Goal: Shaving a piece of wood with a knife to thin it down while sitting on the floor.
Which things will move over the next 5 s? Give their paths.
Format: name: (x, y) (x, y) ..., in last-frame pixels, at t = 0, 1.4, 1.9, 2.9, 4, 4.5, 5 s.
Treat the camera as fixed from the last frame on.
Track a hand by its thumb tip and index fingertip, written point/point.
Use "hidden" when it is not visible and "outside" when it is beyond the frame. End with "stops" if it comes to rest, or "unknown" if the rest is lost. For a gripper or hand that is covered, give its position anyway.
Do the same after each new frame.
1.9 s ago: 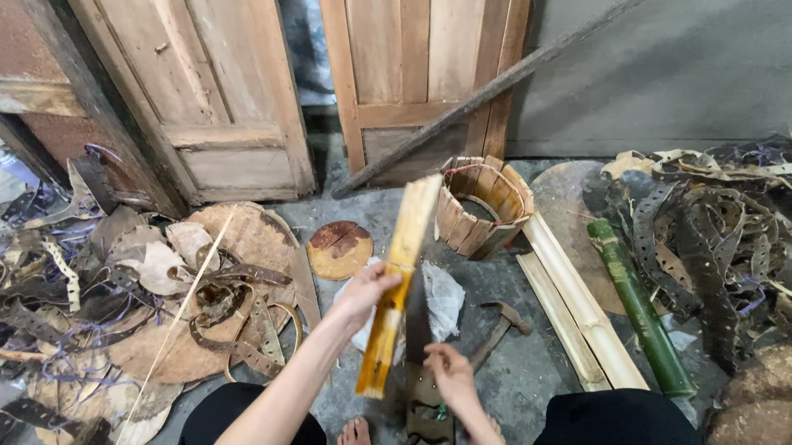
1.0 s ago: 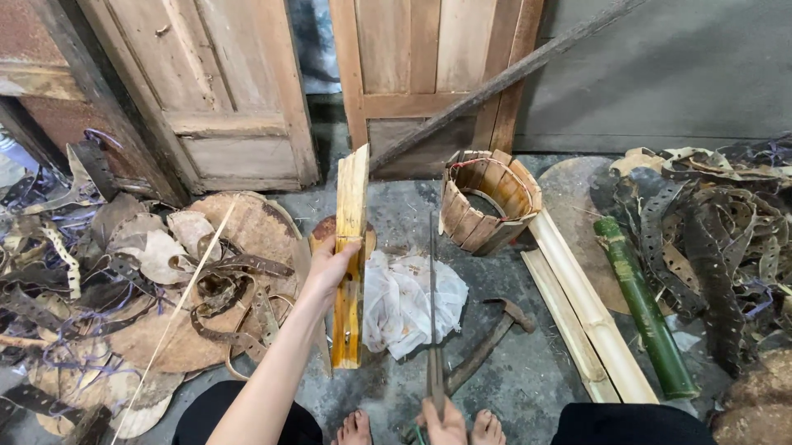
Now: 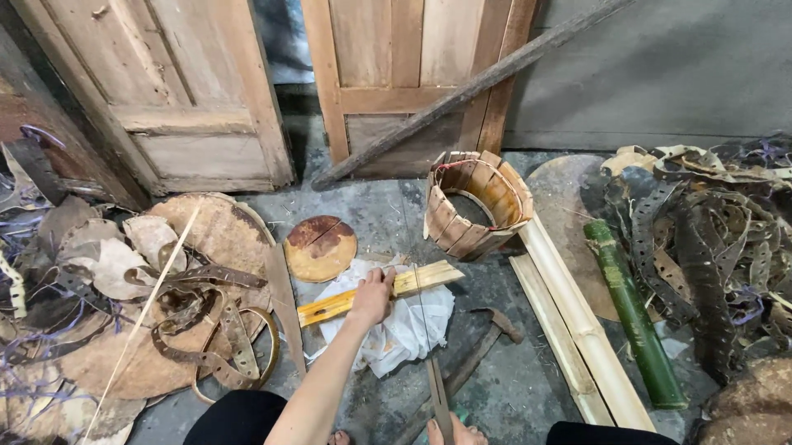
yellow wooden slat: (379, 293) (393, 293) stops
hand saw: (427, 336) (409, 298) (412, 302) (408, 299) (417, 328) (413, 317) (413, 297)
left hand: (385, 302)/(393, 269) (388, 294)/(392, 274) (388, 292)/(392, 274) (389, 296)/(391, 283) stops
right hand: (430, 412)/(432, 427) (418, 371)/(416, 393) (420, 373)/(419, 397) (418, 369)/(417, 393) (425, 396)/(424, 409) (420, 386)/(424, 409) (422, 357)/(424, 382)

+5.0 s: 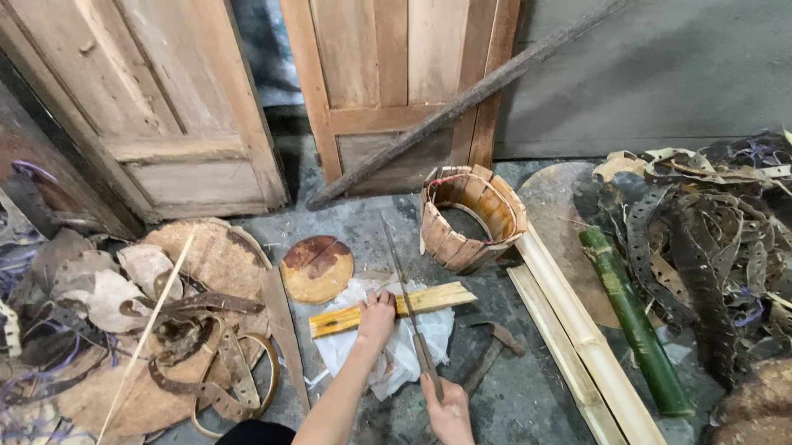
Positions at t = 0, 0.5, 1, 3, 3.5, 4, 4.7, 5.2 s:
hand saw: (410, 311) (402, 301) (412, 320) hidden hidden (407, 333) (419, 338) (418, 337)
left hand: (386, 308)/(387, 296) (386, 308)/(388, 297) (389, 311)/(390, 297) (384, 298)/(375, 300) (381, 296)/(374, 301) (380, 290)/(371, 293) (387, 315)/(393, 294) (396, 309)/(396, 298)
right hand: (422, 372)/(425, 397) (415, 369)/(423, 395) (420, 394)/(420, 419) unknown

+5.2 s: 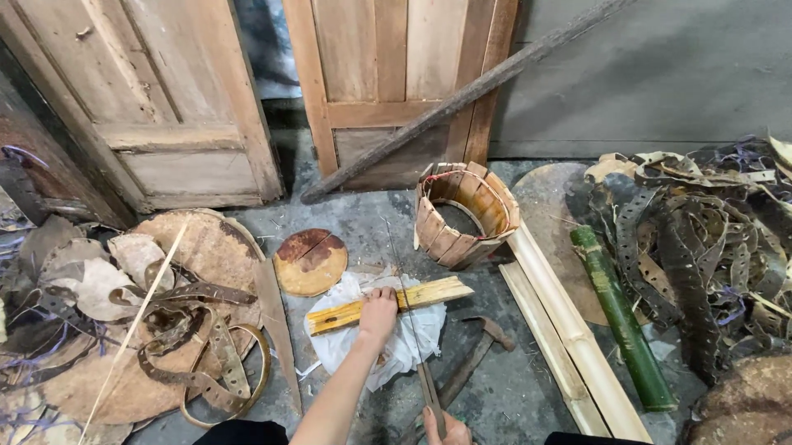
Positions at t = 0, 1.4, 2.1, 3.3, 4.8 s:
hand saw: (412, 329) (409, 311) (410, 314) (409, 288) hidden
right hand: (425, 403)/(427, 419) (422, 379)/(416, 398) (420, 383)/(423, 407) (416, 347)/(424, 373) unknown

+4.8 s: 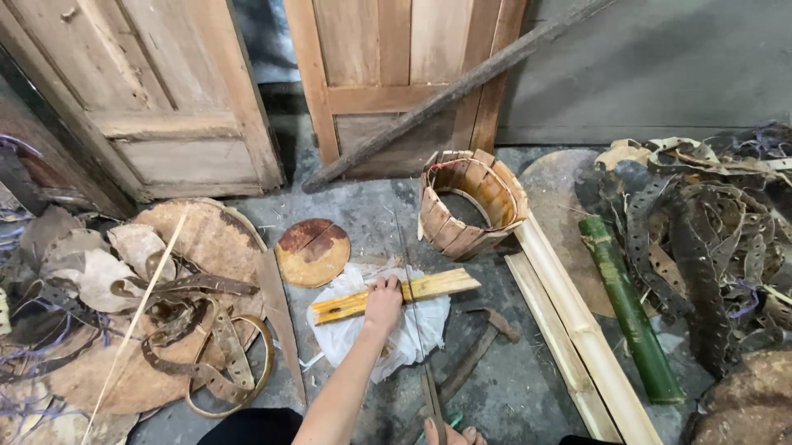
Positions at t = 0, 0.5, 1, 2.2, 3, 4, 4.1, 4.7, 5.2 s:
yellow wooden slat: (395, 295) (393, 296) (399, 299) (348, 360) (387, 334) (406, 289) (405, 292) stops
hand saw: hidden hidden (451, 323) (479, 383) (470, 362) (428, 326) (426, 324) (429, 313) (428, 312)
left hand: (393, 295)/(396, 284) (390, 296)/(393, 285) (395, 302)/(405, 285) (358, 351)/(371, 319) (405, 344)/(401, 299) (403, 292)/(411, 276) (400, 293)/(410, 274) (400, 290)/(405, 273) (395, 291)/(402, 273)

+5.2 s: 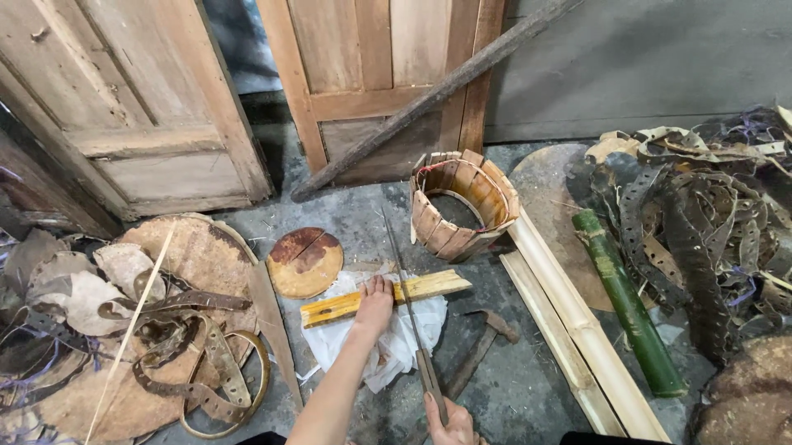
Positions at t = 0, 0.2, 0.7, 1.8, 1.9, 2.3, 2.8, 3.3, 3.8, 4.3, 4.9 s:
hand saw: (411, 316) (410, 318) (403, 291) (411, 327) (413, 336) (410, 324) (409, 333) (413, 318) (406, 316) (399, 293) (415, 336)
right hand: (425, 390)/(423, 418) (424, 388)/(424, 418) (416, 352)/(430, 380) (420, 401)/(422, 418) (425, 418)/(429, 436) (426, 403)/(428, 430) (427, 409)/(425, 437) (424, 398)/(421, 423) (421, 391)/(426, 419) (411, 366)/(413, 387) (444, 418)/(460, 426)

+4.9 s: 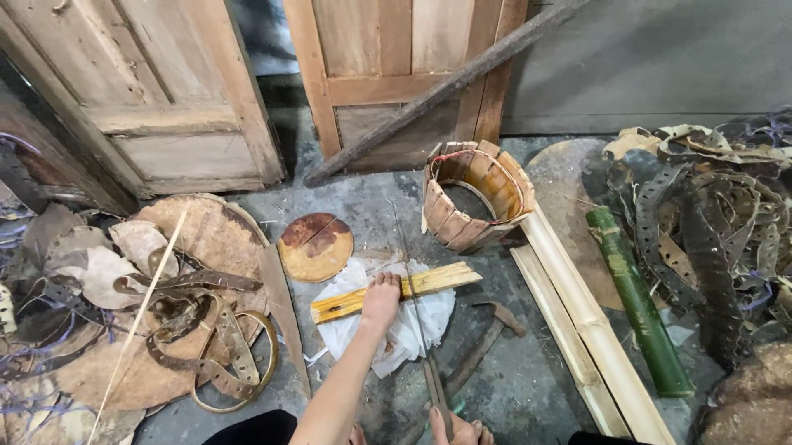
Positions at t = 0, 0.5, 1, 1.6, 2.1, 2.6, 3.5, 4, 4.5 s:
hand saw: (420, 321) (422, 300) (413, 290) (415, 300) (403, 263) (420, 320) (414, 306) (410, 278) (419, 318)
right hand: (445, 402)/(460, 410) (436, 380)/(430, 402) (428, 360)/(426, 384) (428, 374)/(430, 401) (412, 321)/(410, 337) (445, 382)/(463, 384) (424, 378)/(425, 398) (424, 347)/(428, 369) (435, 394)/(437, 410)

